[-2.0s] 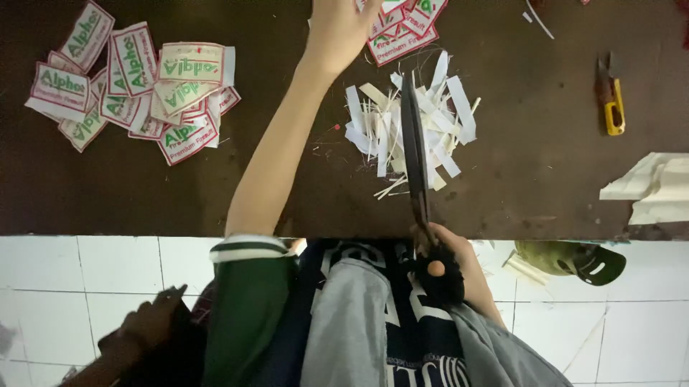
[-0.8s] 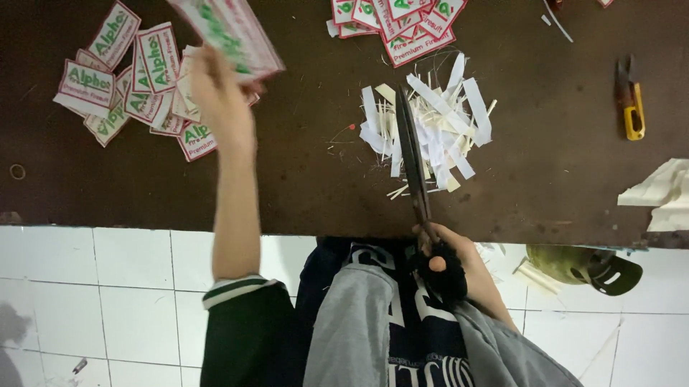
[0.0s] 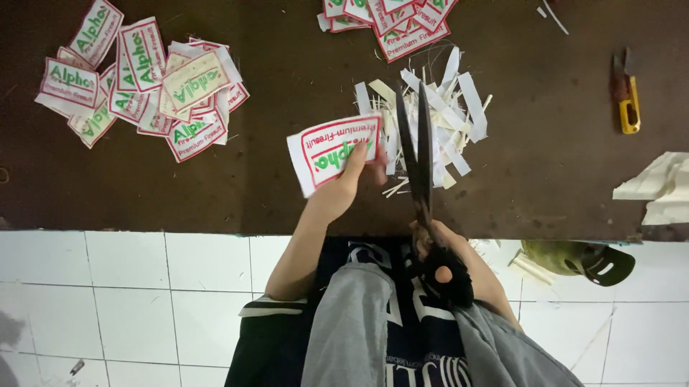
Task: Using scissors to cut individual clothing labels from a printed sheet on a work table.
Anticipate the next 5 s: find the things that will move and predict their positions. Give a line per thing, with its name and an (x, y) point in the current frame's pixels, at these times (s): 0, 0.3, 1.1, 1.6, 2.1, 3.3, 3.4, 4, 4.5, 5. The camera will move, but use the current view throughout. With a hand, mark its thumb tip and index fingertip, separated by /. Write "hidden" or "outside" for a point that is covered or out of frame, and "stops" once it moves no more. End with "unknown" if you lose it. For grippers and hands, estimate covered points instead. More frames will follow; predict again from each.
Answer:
red-bordered Alpha label: (335, 153) (348, 120) (376, 117) (378, 122) (378, 122) (373, 122) (374, 122) (375, 131) stops
left hand: (363, 149)/(377, 162) (383, 145)/(376, 152) (399, 157)/(399, 151) (399, 162)/(398, 156) (398, 164)/(397, 157) (396, 163)/(396, 151) (397, 163)/(397, 151) (395, 157)/(389, 162) (398, 160)/(392, 166) (396, 159)/(392, 160)
right hand: (444, 275)/(414, 222) (437, 282)/(408, 233) (436, 282)/(411, 219) (433, 280)/(412, 216) (437, 282)/(411, 221) (417, 271)/(407, 225) (416, 270)/(407, 226) (429, 283)/(410, 224) (430, 274)/(410, 223) (417, 266)/(410, 231)

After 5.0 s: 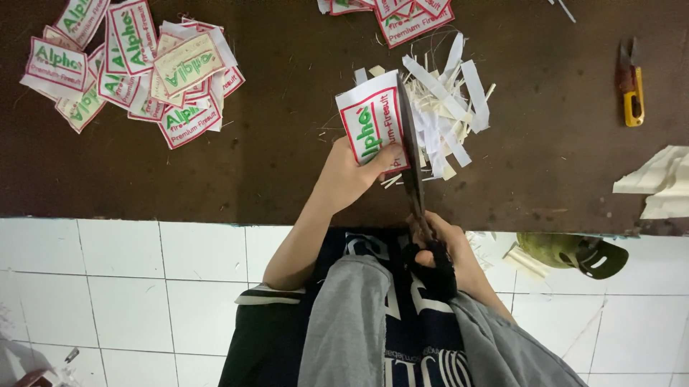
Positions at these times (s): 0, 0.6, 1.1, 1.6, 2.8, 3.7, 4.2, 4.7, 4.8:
red-bordered Alpha label: (372, 125) (375, 135) (375, 138) (373, 137) (375, 153) (374, 157) (352, 134) (357, 148) (355, 151)
left hand: (396, 150)/(391, 151) (390, 142)/(387, 144) (389, 145)/(388, 141) (386, 143)/(387, 140) (390, 121)/(383, 130) (383, 131)/(376, 133) (349, 118)/(344, 97) (358, 129)/(358, 88) (344, 120)/(357, 92)
right hand: (414, 259)/(408, 223) (422, 267)/(407, 218) (412, 261)/(407, 221) (404, 257)/(420, 214) (413, 262)/(412, 250) (403, 248)/(416, 248) (432, 272)/(407, 237) (424, 263)/(420, 255) (427, 260)/(419, 253)

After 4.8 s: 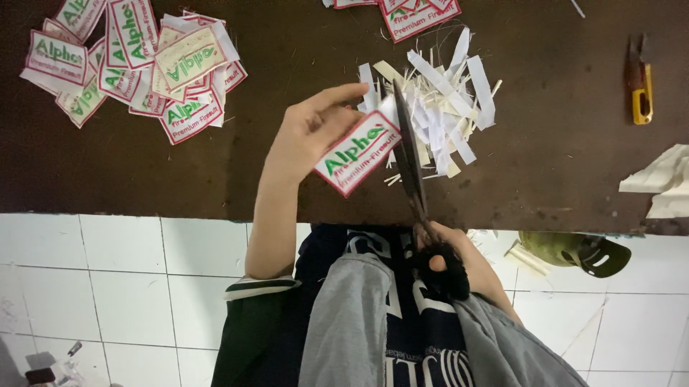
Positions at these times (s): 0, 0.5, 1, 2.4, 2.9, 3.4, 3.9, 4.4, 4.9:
red-bordered Alpha label: (358, 149) (357, 139) (349, 137) (348, 144) (348, 142) (344, 139) (341, 120) (363, 131) (369, 134)
left hand: (347, 118)/(361, 89) (403, 162)/(397, 137) (391, 138)/(380, 135) (391, 140)/(382, 142) (390, 135)/(373, 147) (385, 129)/(377, 139) (376, 138)/(373, 144) (386, 156)/(377, 152) (389, 152)/(377, 158)
right hand: (430, 259)/(421, 252) (431, 259)/(408, 243) (435, 273)/(407, 244) (418, 258)/(419, 249) (409, 253)/(428, 250) (431, 263)/(418, 250) (434, 273)/(424, 258) stops

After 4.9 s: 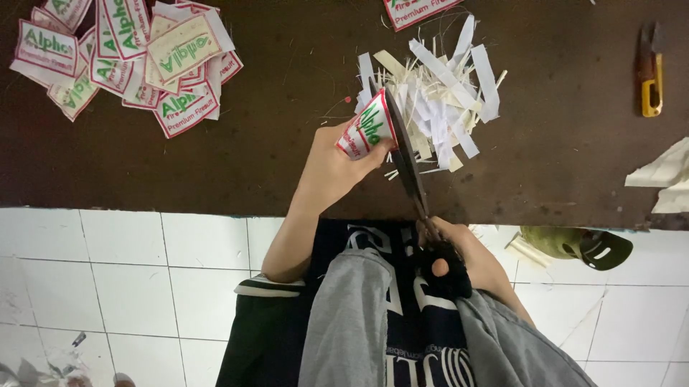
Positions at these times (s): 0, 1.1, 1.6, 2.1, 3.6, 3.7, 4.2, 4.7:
red-bordered Alpha label: (368, 127) (362, 123) (373, 138) (369, 142) (375, 156) (375, 156) (374, 153) (376, 160)
left hand: (389, 146)/(377, 153) (375, 135)/(378, 137) (382, 151)/(386, 144) (372, 116)/(370, 112) (384, 128)/(380, 126) (383, 129)/(379, 126) (380, 124)/(377, 124) (387, 132)/(380, 135)
right hand: (431, 266)/(428, 252) (427, 265)/(415, 245) (422, 256)/(417, 242) (408, 251)/(423, 245) (412, 255)/(416, 243) (411, 254)/(418, 244) (411, 250)/(422, 245) (426, 261)/(414, 243)

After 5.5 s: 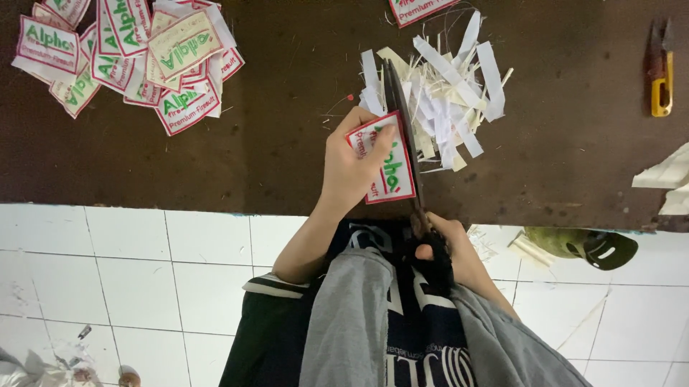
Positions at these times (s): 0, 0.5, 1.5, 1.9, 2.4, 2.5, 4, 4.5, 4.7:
large black scissors: (416, 181) (430, 173) (425, 170) (426, 171) (425, 170) (428, 171) (419, 183) stops
red-bordered Alpha label: (382, 157) (402, 38) outside stops
red-bordered Alpha label: (189, 42) (189, 42) (186, 36) (162, 2) (234, 53) (303, 71) (370, 94) (361, 95) (359, 93)
left hand: (391, 129)/(384, 133) (382, 14)/outside (210, 55)/(180, 33) (156, 35)/(169, 45) (250, 65)/(249, 70) (304, 80)/(300, 77) (393, 128)/(390, 133) (387, 128)/(385, 127) (388, 129)/(386, 126)
right hand: (412, 250)/(420, 242) (440, 237)/(426, 238) (446, 209)/(446, 234) (445, 211)/(438, 219) (441, 215)/(427, 207) (443, 230)/(425, 215) (436, 263)/(421, 244) (430, 260)/(423, 248) (427, 261)/(420, 250)

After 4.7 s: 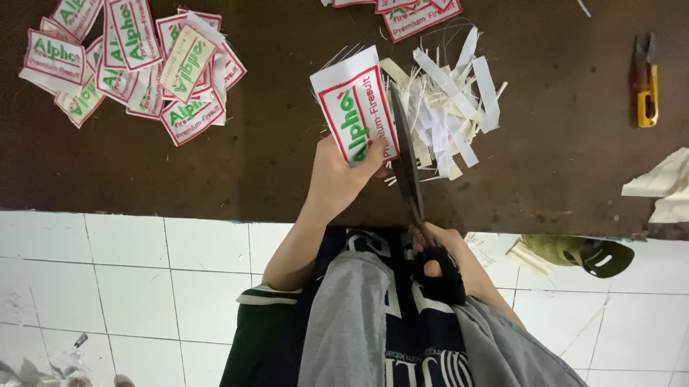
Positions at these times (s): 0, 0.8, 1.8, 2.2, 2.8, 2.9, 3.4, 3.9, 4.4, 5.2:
large black scissors: (411, 191) (410, 191) (414, 191) (413, 188) (416, 191) (419, 191) (418, 188) (425, 194) (409, 195) (406, 196)
red-bordered Alpha label: (355, 106) (351, 109) (368, 125) (366, 122) (376, 143) (383, 150) (385, 150) (361, 133) (354, 157) (349, 162)
left hand: (384, 140)/(382, 137) (382, 140)/(380, 139) (397, 152)/(393, 152) (391, 148)/(389, 148) (386, 134)/(384, 133) (395, 140)/(392, 140) (391, 142)/(389, 142) (363, 121)/(358, 123) (373, 137)/(366, 138) (373, 144)/(371, 139)
right hand: (424, 268)/(417, 258) (410, 262)/(426, 256) (422, 261)/(413, 247) (410, 253)/(422, 251) (421, 265)/(422, 253) (425, 267)/(420, 252) (413, 253)/(421, 251) (447, 272)/(417, 249) (427, 277)/(420, 254) (424, 276)/(420, 257)

